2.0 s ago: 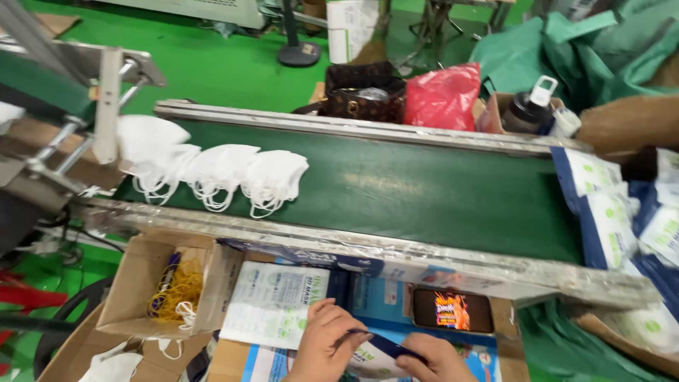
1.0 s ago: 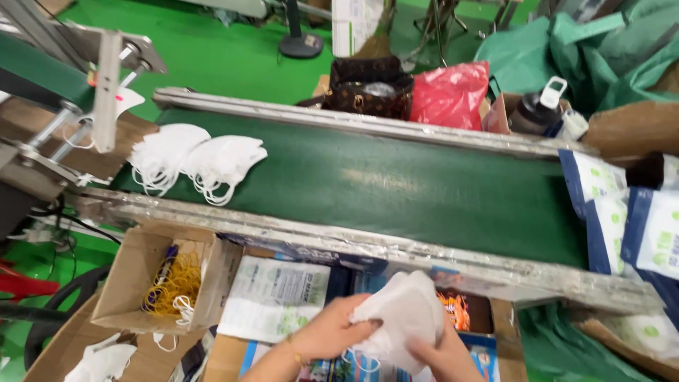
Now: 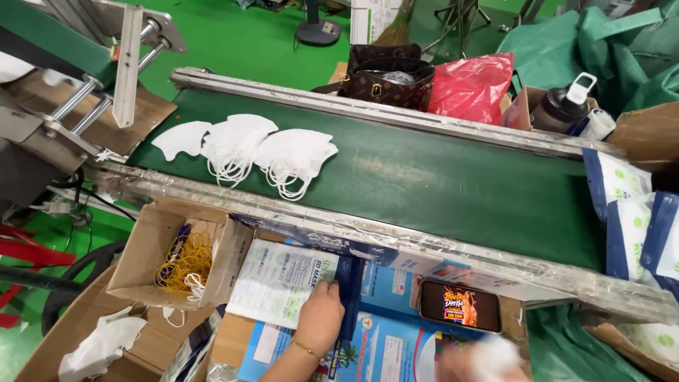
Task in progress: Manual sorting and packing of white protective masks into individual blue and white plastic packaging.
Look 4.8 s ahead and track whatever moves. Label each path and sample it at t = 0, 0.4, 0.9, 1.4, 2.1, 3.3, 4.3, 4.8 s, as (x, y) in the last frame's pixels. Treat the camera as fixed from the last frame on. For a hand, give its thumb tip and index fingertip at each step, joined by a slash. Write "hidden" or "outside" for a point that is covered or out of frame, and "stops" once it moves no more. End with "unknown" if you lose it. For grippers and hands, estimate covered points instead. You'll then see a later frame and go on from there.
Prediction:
stack of white masks: (490, 359) (392, 338) (379, 332) (386, 321) hidden hidden hidden hidden
stack of white masks: (295, 156) (295, 156) (295, 156) (295, 156) (295, 156) (295, 156) (385, 322) (391, 335)
blue and white mask pouch: (292, 286) (290, 285) (338, 282) (357, 348) (384, 358) (622, 241) (662, 243) (662, 243)
left hand: (339, 302)/(335, 283) (340, 289)/(330, 293) (360, 321)/(352, 311) (366, 312)/(360, 290) (380, 343)/(368, 336) (328, 211)/(310, 178) (366, 354)/(377, 286) (365, 340)/(387, 311)
right hand: (434, 346)/(429, 330) (418, 346)/(413, 339) (382, 330)/(385, 316) (382, 354)/(378, 336) (390, 349)/(390, 331) (563, 294)/(533, 293) (380, 345)/(396, 299) (385, 340)/(381, 315)

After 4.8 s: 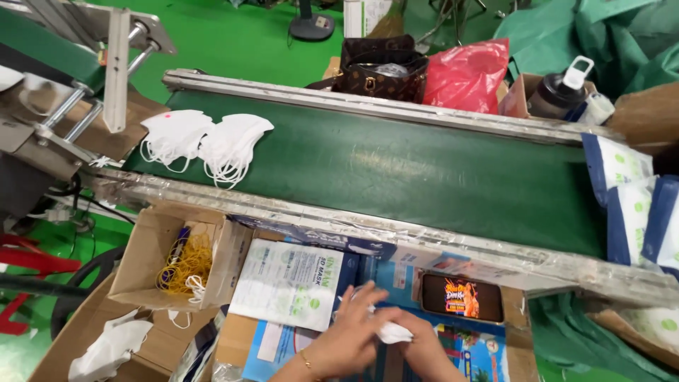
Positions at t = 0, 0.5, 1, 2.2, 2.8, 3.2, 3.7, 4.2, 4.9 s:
stack of white masks: (393, 332) (393, 344) (393, 356) hidden hidden hidden hidden hidden hidden
stack of white masks: (233, 143) (233, 143) (233, 143) (233, 143) (233, 143) (233, 143) (292, 150) (388, 309) (385, 320)
blue and white mask pouch: (294, 284) (287, 286) (299, 281) (363, 372) (372, 358) (409, 300) (667, 230) stops
left hand: (367, 338)/(388, 308) (344, 301)/(341, 283) (359, 303)/(353, 305) (383, 351)/(375, 336) (374, 339)/(366, 334) (349, 289)/(342, 277) (297, 178)/(298, 153) (365, 319)/(351, 263) (374, 333)/(384, 296)

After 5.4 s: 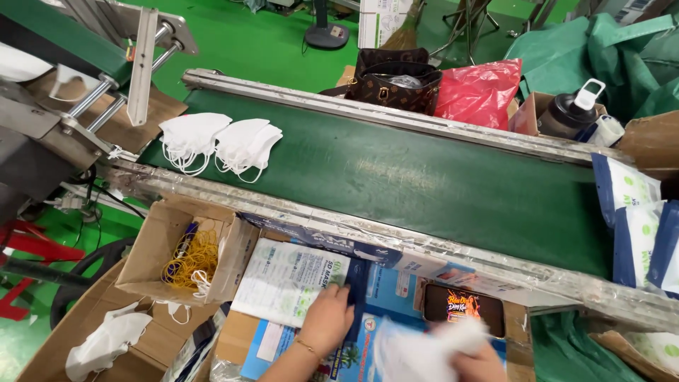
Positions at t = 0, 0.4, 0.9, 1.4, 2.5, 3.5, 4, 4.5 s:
stack of white masks: (424, 348) (431, 339) (376, 326) (398, 315) hidden hidden hidden hidden
stack of white masks: (248, 143) (248, 143) (248, 143) (248, 143) (248, 143) (248, 143) (248, 143) (359, 189)
blue and white mask pouch: (297, 284) (297, 285) (344, 276) (379, 316) (403, 350) hidden hidden hidden
blue and white mask pouch: hidden hidden (283, 276) (283, 276) (283, 276) (299, 284) (303, 293) (303, 293)
left hand: (351, 307)/(351, 286) (348, 292)/(340, 284) (366, 321)/(357, 313) (379, 316)/(371, 298) (382, 343)/(373, 338) (346, 314)/(321, 268) (332, 233)/(316, 204) (344, 206)/(346, 194)
right hand: (420, 336)/(427, 300) (424, 334)/(424, 320) (387, 321)/(391, 311) (391, 342)/(391, 310) (395, 348)/(402, 344) (424, 321)/(416, 316) (379, 342)/(377, 339) (383, 338)/(380, 320)

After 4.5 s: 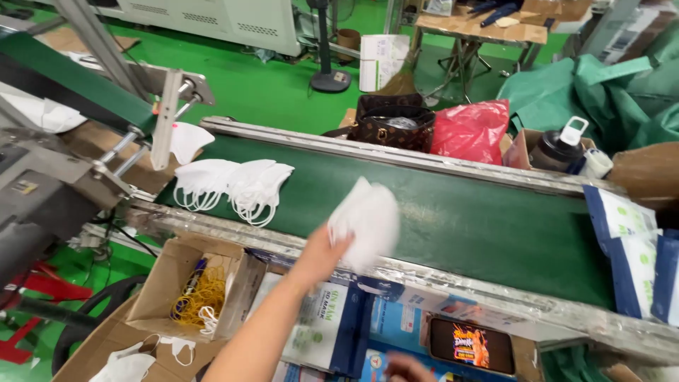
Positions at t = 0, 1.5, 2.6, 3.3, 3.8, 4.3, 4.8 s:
stack of white masks: (364, 223) (392, 380) (404, 358) (400, 357) hidden hidden hidden
stack of white masks: (258, 185) (258, 185) (258, 185) (258, 185) (258, 185) (258, 185) (316, 185)
blue and white mask pouch: (318, 322) (318, 322) (351, 309) (372, 374) (382, 378) outside (678, 285)
left hand: (350, 239)/(352, 227) (352, 343)/(366, 322) (370, 349)/(362, 349) (375, 342)/(372, 338) (375, 349)/(368, 339) (387, 362)/(388, 352) (314, 204)/(314, 187)
right hand: (393, 376)/(390, 357) outside/(402, 368) (403, 354)/(406, 340) outside/(400, 364) outside/(407, 352) (429, 379)/(429, 374) (530, 357)/(528, 338)

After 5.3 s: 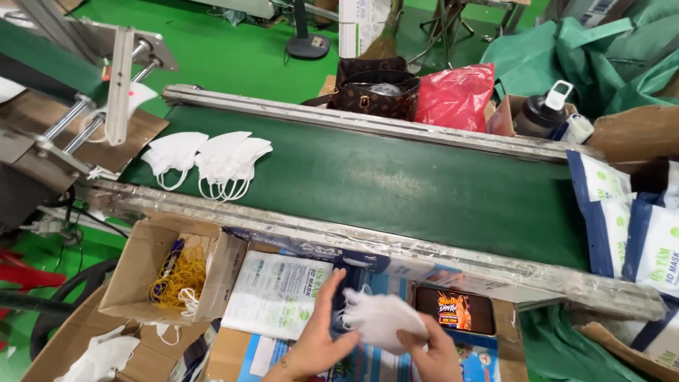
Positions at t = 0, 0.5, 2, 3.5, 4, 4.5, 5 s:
stack of white masks: (384, 320) (385, 341) (389, 328) hidden hidden hidden hidden
stack of white masks: (231, 157) (231, 157) (231, 157) (231, 157) (231, 157) (281, 167) (387, 269)
blue and white mask pouch: (280, 295) (280, 295) (342, 293) (367, 368) (369, 369) (516, 306) (655, 247)
left hand: (362, 336)/(347, 276) (371, 356)/(378, 311) (359, 339)/(352, 335) (373, 348)/(368, 339) (372, 345)/(363, 336) (321, 208)/(302, 162) (364, 289)/(372, 267)
right hand: (399, 335)/(404, 312) (377, 352)/(385, 316) (386, 326)/(387, 312) (382, 361)/(373, 327) (392, 350)/(402, 347) (563, 289)/(545, 293) (445, 335)/(445, 280)

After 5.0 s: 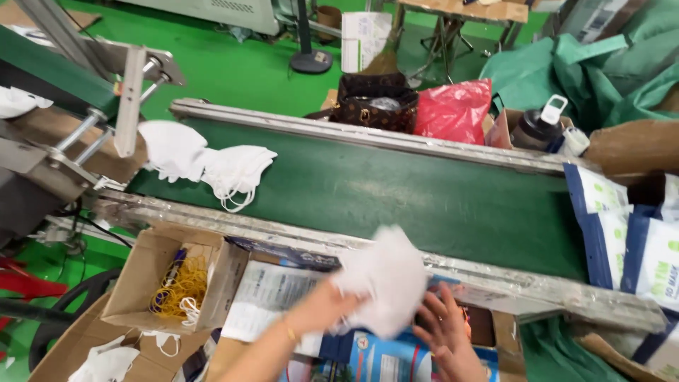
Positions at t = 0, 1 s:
stack of white masks: (384, 278) (384, 359)
left hand: (363, 298)/(371, 276) (346, 331)/(356, 309)
right hand: (444, 345)/(443, 290) (396, 370)/(385, 345)

